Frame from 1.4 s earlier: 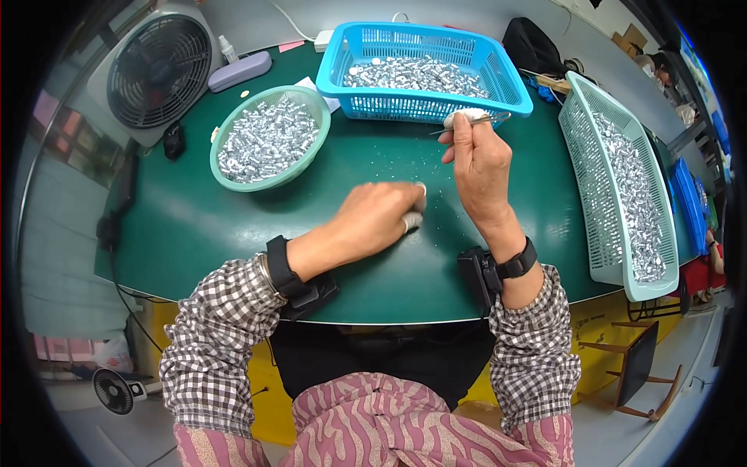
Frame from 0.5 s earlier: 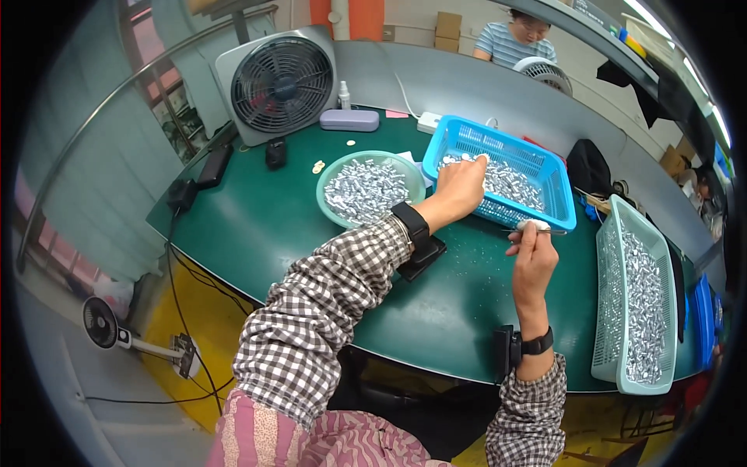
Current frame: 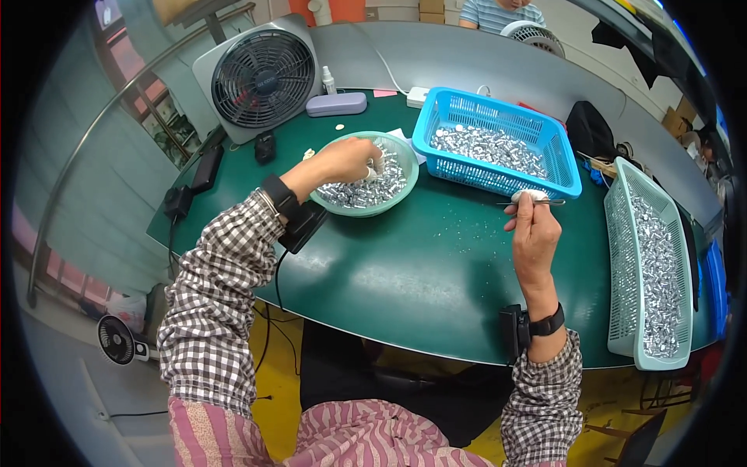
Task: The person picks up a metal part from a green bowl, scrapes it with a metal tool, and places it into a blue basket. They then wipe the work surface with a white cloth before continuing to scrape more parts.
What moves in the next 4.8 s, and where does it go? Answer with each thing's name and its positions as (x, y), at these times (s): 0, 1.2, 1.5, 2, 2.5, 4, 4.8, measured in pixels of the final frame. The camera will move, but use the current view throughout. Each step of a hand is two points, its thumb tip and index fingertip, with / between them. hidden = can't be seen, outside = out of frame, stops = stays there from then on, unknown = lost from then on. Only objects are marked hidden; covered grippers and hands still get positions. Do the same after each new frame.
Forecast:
thin metal scraping tool: (531, 203) (523, 200) (532, 199) (522, 207) (507, 223) (496, 232) (489, 231)
left hand: (368, 173)/(379, 169) (460, 210)/(462, 205) (459, 214)/(472, 212) (458, 235)/(469, 228) (453, 232)/(457, 221) (458, 233)/(462, 218) (462, 234)/(464, 221)
right hand: (523, 197)/(513, 203) (517, 194)/(511, 201) (529, 192)/(516, 201) (507, 205)/(494, 214) (487, 221)/(484, 226) (481, 226)/(476, 223) (476, 228)/(478, 221)

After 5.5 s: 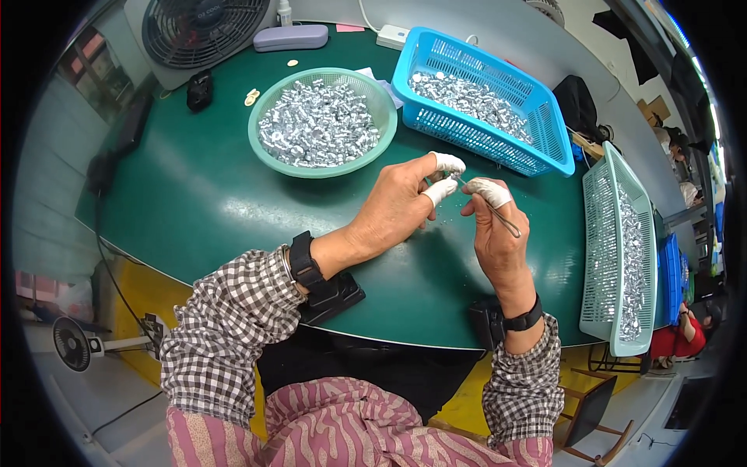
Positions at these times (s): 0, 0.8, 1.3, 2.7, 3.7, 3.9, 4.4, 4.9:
thin metal scraping tool: (490, 208) (484, 203) (485, 202) (483, 212) (486, 201) (486, 199) (522, 181) (521, 174)
small silver metal part: (454, 176) (454, 191) (451, 186) (437, 182) (444, 195) (444, 192) (451, 197) hidden
left hand: (456, 193)/(457, 178) (452, 202)/(456, 189) (451, 197)/(454, 190) (429, 174)/(440, 179) (443, 186)/(443, 194) (444, 186)/(442, 192) (450, 194)/(449, 191) (448, 244)/(448, 233)
right hand: (467, 197)/(473, 189) (462, 196)/(470, 197) (464, 195)/(460, 189) (463, 202)/(456, 193) (469, 195)/(459, 194) (470, 194)/(459, 195) (515, 174)/(498, 179) (521, 165)/(506, 172)

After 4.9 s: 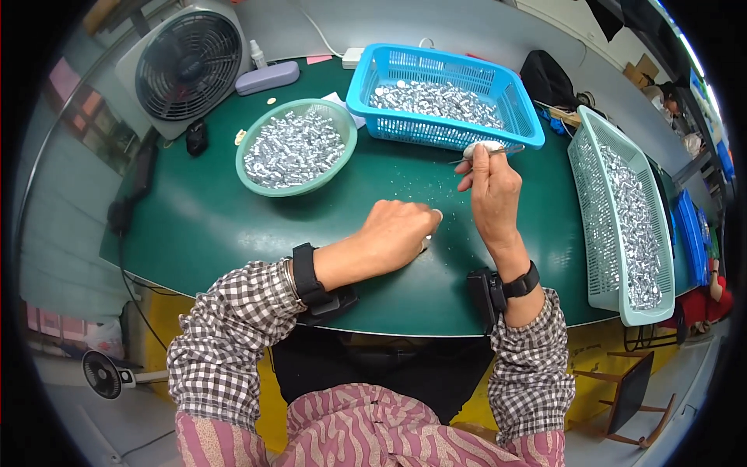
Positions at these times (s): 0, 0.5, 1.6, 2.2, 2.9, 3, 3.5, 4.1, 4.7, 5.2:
thin metal scraping tool: (481, 156) (490, 155) (508, 158) (495, 159) (463, 191) (459, 192) (453, 194) (439, 200) (451, 199) (448, 194)
small silver metal part: hidden hidden hidden (418, 153) (407, 178) (408, 182) (409, 187) (414, 192) (418, 189) (423, 196)
left hand: (428, 239)/(427, 229) (444, 151)/(444, 146) (321, 131)/(336, 125) (417, 162)/(418, 159) (409, 187)/(413, 175) (410, 190)/(414, 178) (411, 196)/(414, 187) (415, 201)/(416, 190) (414, 193)/(416, 186) (420, 205)/(422, 195)
right hand: (478, 148)/(467, 159) (487, 149)/(475, 159) (498, 152)/(485, 160) (486, 153)/(474, 161) (442, 185)/(435, 185) (439, 186)/(433, 185) (433, 191)/(428, 187) (427, 196)/(427, 191) (427, 199)/(432, 196) (428, 195)/(434, 196)

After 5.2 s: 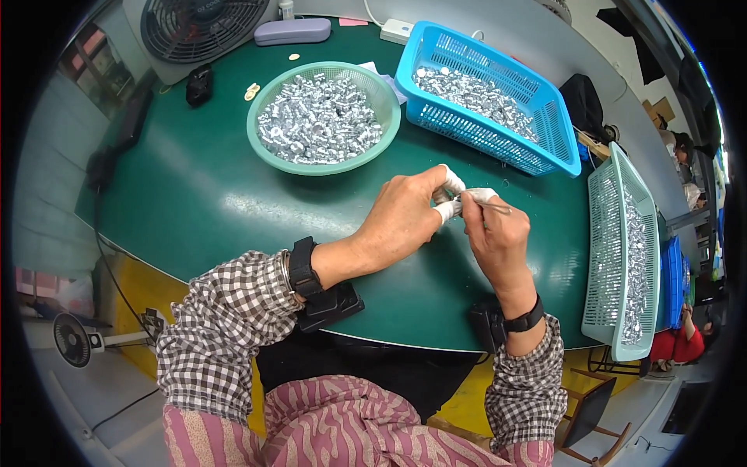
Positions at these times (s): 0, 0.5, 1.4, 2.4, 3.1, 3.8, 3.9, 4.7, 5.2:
thin metal scraping tool: (484, 204) (513, 205) (481, 215) (494, 205) (506, 190) (531, 178) (535, 179) (568, 188) (566, 193)
small silver metal part: (456, 200) (449, 183) (442, 188) (449, 197) (450, 200) hidden hidden hidden hidden
left hand: (452, 209)/(455, 197) (443, 179)/(453, 183) (438, 180)/(444, 187) (447, 184)/(445, 204) (445, 188)/(444, 202) (452, 247)/(453, 233) (451, 250)/(452, 234) (471, 103)/(476, 92) (367, 71)/(359, 61)
right hand: (463, 200)/(470, 203) (494, 194)/(484, 188) (462, 203)/(461, 197) (468, 202)/(462, 198) (484, 189)/(473, 195) (523, 171)/(509, 176) (521, 171)/(509, 176) (556, 175)/(537, 178) (567, 184)/(547, 187)

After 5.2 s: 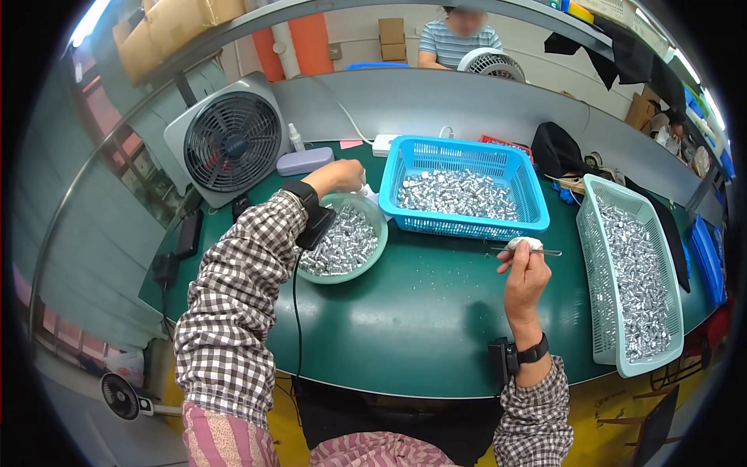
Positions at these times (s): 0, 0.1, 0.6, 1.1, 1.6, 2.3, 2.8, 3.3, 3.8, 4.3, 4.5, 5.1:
thin metal scraping tool: (526, 251) (525, 256) (535, 254) (552, 247) (582, 348) (583, 363) (591, 379) (584, 380) (578, 380) (570, 368) stops
white cloth: (368, 193) (368, 193) (361, 197) (349, 169) (347, 315) (420, 264) (486, 285) (438, 321) (462, 280) (455, 249) (478, 252) (505, 258)
left hand: (365, 192)/(359, 183) (359, 194)/(351, 187) (348, 198)/(347, 197) (322, 174)/(336, 170) (328, 311)/(342, 295) (411, 284)/(408, 279) (467, 284)/(469, 284) (418, 321)/(425, 306) (444, 273)/(447, 263) (436, 253)/(439, 244) (457, 253)/(459, 247) (487, 256)/(496, 248)
right hand: (523, 245)/(510, 252) (523, 248)/(511, 255) (528, 246)/(518, 248) (542, 239)/(525, 245) (584, 338)/(561, 339) (582, 355)/(563, 355) (586, 370)/(572, 368) unknown

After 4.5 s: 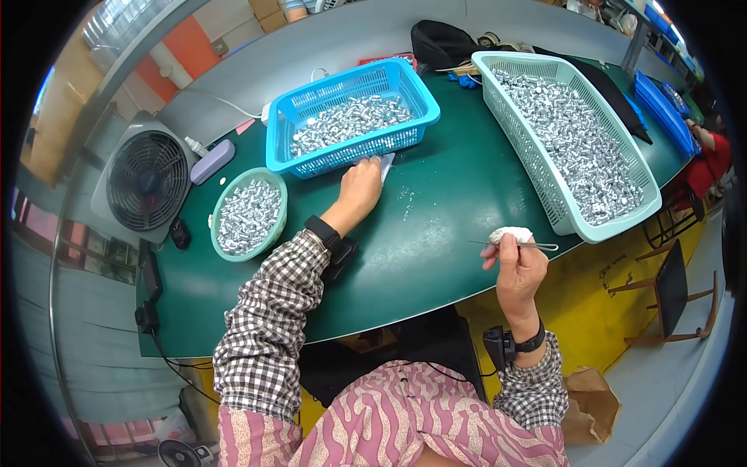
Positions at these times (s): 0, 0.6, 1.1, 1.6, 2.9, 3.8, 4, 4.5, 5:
thin metal scraping tool: (517, 244) (521, 247) (531, 251) (532, 259) (535, 266) (525, 275) (529, 282) (533, 278) (530, 276)
white cloth: (384, 167) (406, 162) (436, 153) (448, 167) (430, 166) (452, 192) (390, 215) (438, 233) (396, 191)
left hand: (370, 177)/(370, 170) (394, 167)/(401, 156) (420, 168)/(428, 161) (437, 172)/(451, 168) (422, 170)/(426, 160) (439, 196)/(449, 189) (389, 217)/(391, 210) (429, 236)/(427, 232) (389, 192)/(390, 183)
right hand: (505, 237)/(493, 242) (506, 238)/(496, 243) (518, 242)/(508, 247) (520, 251)/(508, 254) (521, 256)/(514, 260) (508, 267)/(505, 269) (508, 272)/(504, 273) (521, 270)/(511, 271) (516, 269)/(512, 270)

